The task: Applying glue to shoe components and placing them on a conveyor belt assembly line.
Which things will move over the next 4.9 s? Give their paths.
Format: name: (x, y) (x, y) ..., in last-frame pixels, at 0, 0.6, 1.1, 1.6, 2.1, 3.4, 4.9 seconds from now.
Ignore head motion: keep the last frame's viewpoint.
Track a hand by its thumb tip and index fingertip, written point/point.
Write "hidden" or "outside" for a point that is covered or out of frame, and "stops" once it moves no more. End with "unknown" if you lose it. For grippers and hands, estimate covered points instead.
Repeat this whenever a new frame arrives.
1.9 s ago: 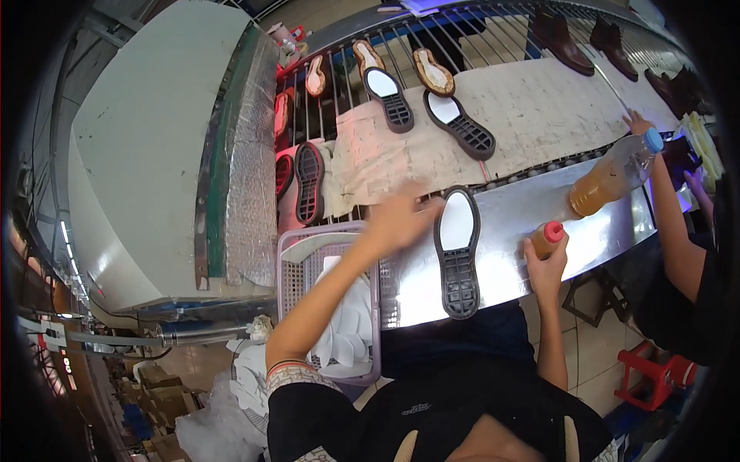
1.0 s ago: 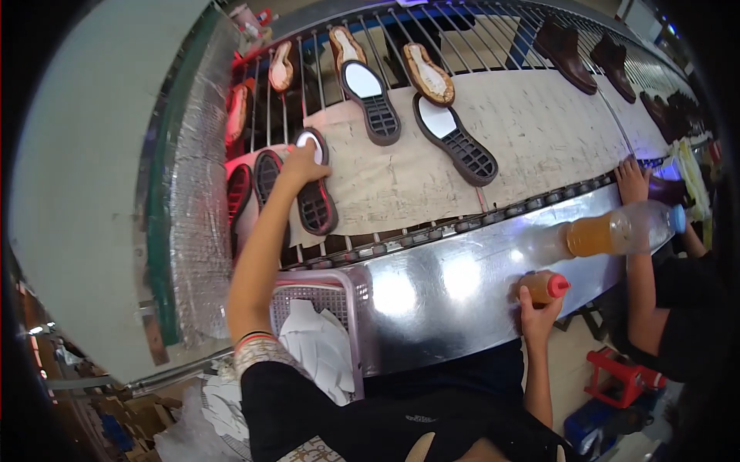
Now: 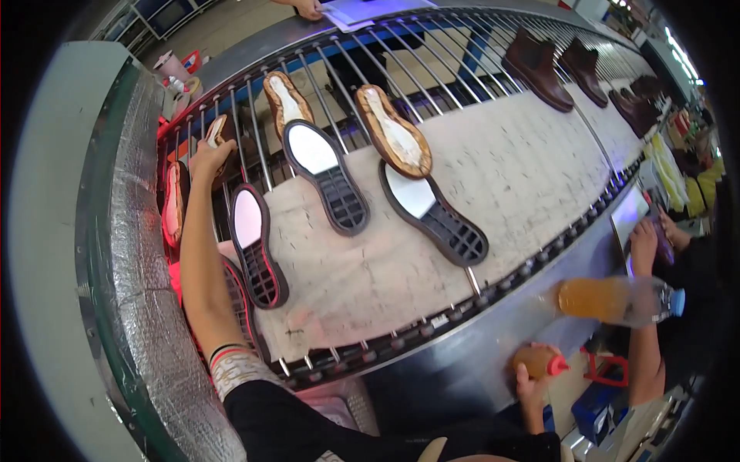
small glue squeeze bottle with red cap: (538, 363) (540, 357) (539, 350) (530, 356) (535, 357) (551, 346) (492, 387)
black rubber shoe sole: (239, 303) (239, 303) (237, 298) (429, 426) (459, 408) (467, 422) (467, 422)
white forefoot insert pad: hidden hidden hidden hidden hidden outside (446, 425)
brown boot upper with tan and white underside: (219, 141) (257, 210) stops
left hand: (230, 145)/(203, 140) (252, 234)/(222, 205) (251, 301)/(222, 269) (371, 429)/(359, 398) (439, 421)/(426, 397) outside (424, 427)/(448, 397)
right hand: (518, 366)/(545, 345) (508, 355)/(531, 331) (509, 348)/(533, 329) (500, 358)/(526, 336) (506, 357)/(531, 335) (526, 340)/(546, 318) (507, 377)/(492, 348)

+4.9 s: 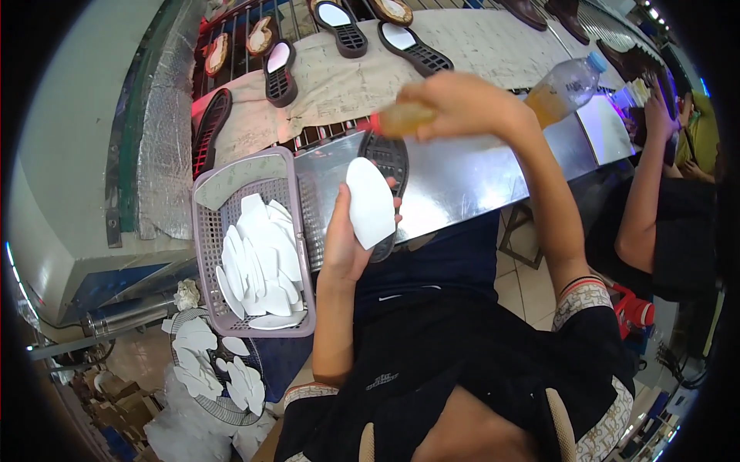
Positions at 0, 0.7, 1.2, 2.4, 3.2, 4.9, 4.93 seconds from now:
small glue squeeze bottle with red cap: (399, 120) (498, 153) (494, 153) (487, 153) stops
black rubber shoe sole: (385, 185) (385, 185) (385, 185) (365, 178) (248, 89) (269, 75) (269, 75)
black rubber shoe sole: (210, 129) (210, 129) (210, 129) (229, 121) (224, 131) (370, 143) (379, 146)
white forefoot insert pad: (370, 202) (387, 147) (381, 158) (368, 146) (240, 76) (259, 61) (259, 61)
left hand: (344, 182)/(374, 169) (398, 158)/(371, 145) (383, 182)/(374, 153) (235, 146)/(228, 118) (234, 144)/(227, 128) (233, 241)/(227, 222) (232, 246)/(224, 227)
right hand: (428, 147)/(411, 118) (473, 160)/(492, 143) (470, 158)/(489, 142) (356, 198)/(385, 161) (235, 101)/(247, 83) (371, 146)/(365, 134) (378, 148)/(372, 136)

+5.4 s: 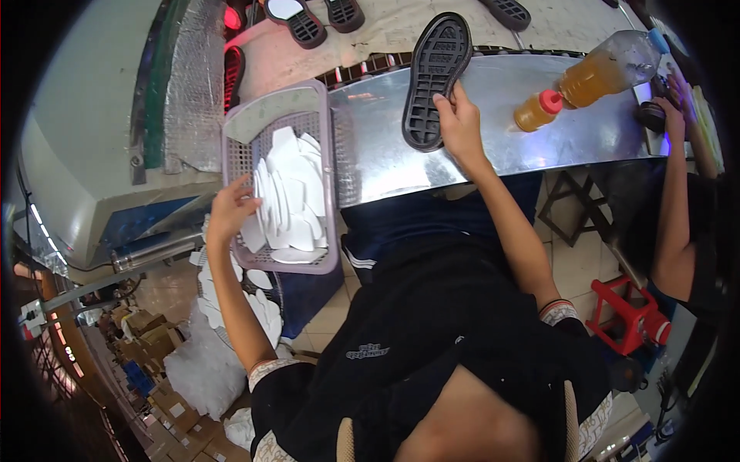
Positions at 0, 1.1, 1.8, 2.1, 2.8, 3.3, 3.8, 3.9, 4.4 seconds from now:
small glue squeeze bottle with red cap: (538, 111) (538, 111) (508, 46) (483, 89) outside (537, 117) (541, 117) stops
black rubber shoe sole: (435, 82) (468, 123) stops
white forefoot insert pad: hidden (431, 87) (387, 73) (398, 81) (440, 113) (432, 89) (441, 92) (440, 98) (439, 90)
left hand: (255, 202)/(248, 175) (425, 90)/(416, 81) (362, 56)/(393, 37) (360, 67)/(404, 43) (389, 90)/(439, 66) (451, 85)/(419, 63) (442, 114)/(431, 81) (429, 127)/(432, 90) (419, 116)/(414, 94)
right hand: (437, 98)/(438, 78) (530, 141)/(557, 128) (533, 75)/(510, 16) (540, 93)/(487, 45) outside (512, 112)/(534, 106) (515, 110)/(540, 107) stops

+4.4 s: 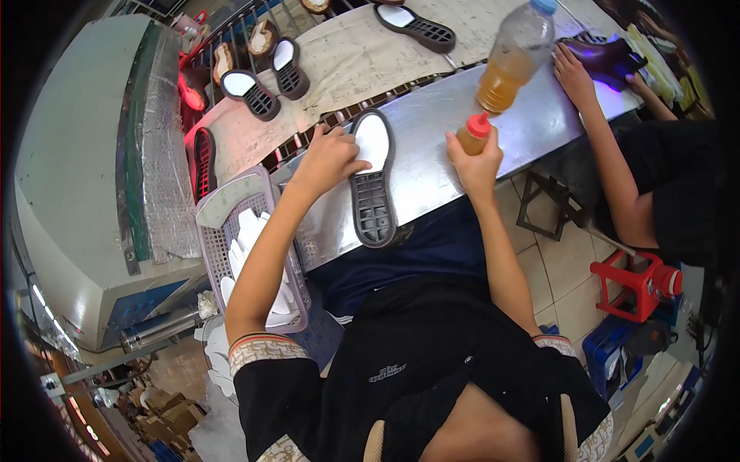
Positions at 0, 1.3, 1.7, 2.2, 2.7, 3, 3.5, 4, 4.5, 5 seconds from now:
small glue squeeze bottle with red cap: (473, 135) (506, 128) stops
black rubber shoe sole: (371, 179) (371, 179) (396, 156) (404, 142) (254, 99) (247, 114) stops
black rubber shoe sole: (205, 162) (205, 162) (205, 162) (224, 149) (221, 140) hidden hidden hidden hidden hidden
white forefoot insert pad: (371, 142) (407, 122) (423, 121) (416, 119) (246, 87) (242, 102) (240, 96) stops
brown boot upper with tan and white underside: (192, 94) (192, 94) (192, 94) (192, 94) (192, 94) (192, 94) (212, 36) (195, 53) (216, 54) (220, 55)
right hand: (448, 136)/(473, 125) (440, 161)/(457, 129) (410, 186)/(441, 139) (415, 175)/(434, 140) (247, 122)/(258, 98) (244, 143)/(253, 114) (238, 130)/(248, 105) (364, 150)/(361, 137) (470, 192)/(462, 180) (470, 188)/(466, 178)

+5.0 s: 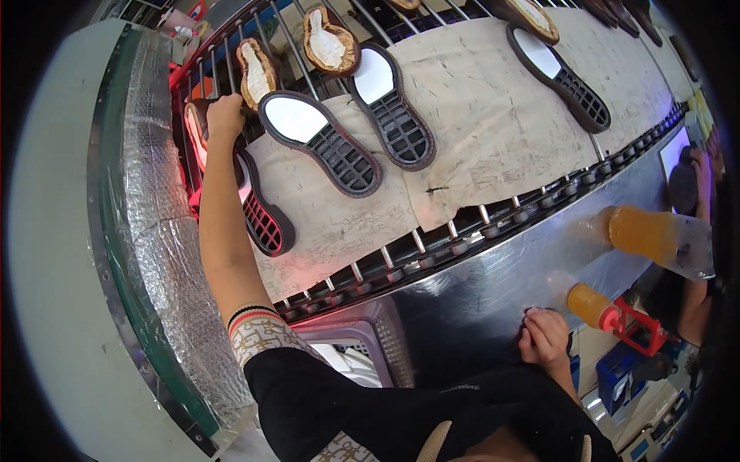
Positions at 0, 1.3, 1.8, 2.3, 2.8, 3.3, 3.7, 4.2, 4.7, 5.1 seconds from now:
brown boot upper with tan and white underside: (199, 133) (202, 154) (199, 156) (200, 156) (212, 149) (211, 152) (208, 142) (192, 138) (193, 141) (191, 153)
left hand: (235, 112)/(235, 108) (227, 111)/(221, 106) (222, 111)/(221, 113) (225, 112)/(230, 115) (184, 125)/(194, 114) (255, 192)/(266, 155) (234, 126)/(223, 117) (237, 120)/(221, 106) (236, 117)/(217, 106) (229, 114)/(213, 103)
right hand: (529, 329)/(529, 321) (521, 339)/(524, 328) (516, 343)/(525, 328) (509, 345)/(521, 330) (510, 338)/(521, 328) (516, 323)/(520, 324) (524, 327)/(525, 327) (519, 337)/(520, 333) (518, 340)/(519, 336) (518, 344)/(518, 338)

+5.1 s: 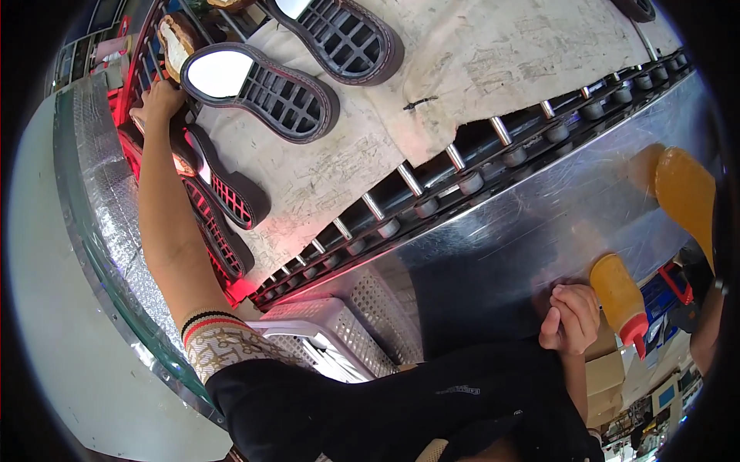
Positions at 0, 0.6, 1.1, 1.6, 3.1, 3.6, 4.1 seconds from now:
black rubber shoe sole: (225, 179) (225, 179) (225, 179) (232, 180) (234, 182) (222, 223) (222, 223)
white forefoot insert pad: (200, 157) (200, 157) (200, 157) (209, 158) (212, 160) (202, 199) (202, 199)
left hand: (186, 88)/(168, 85) (189, 111)/(193, 101) (202, 147)/(197, 142) (270, 153)/(226, 121) (270, 159)/(224, 131) (297, 165)/(271, 147) (439, 33)/(399, 1)
right hand: (556, 307)/(557, 298) (550, 295)/(552, 296) (581, 283)/(584, 273) (567, 304)/(560, 300) (553, 291)/(554, 289) (552, 285)/(555, 283) (671, 188)/(683, 186)

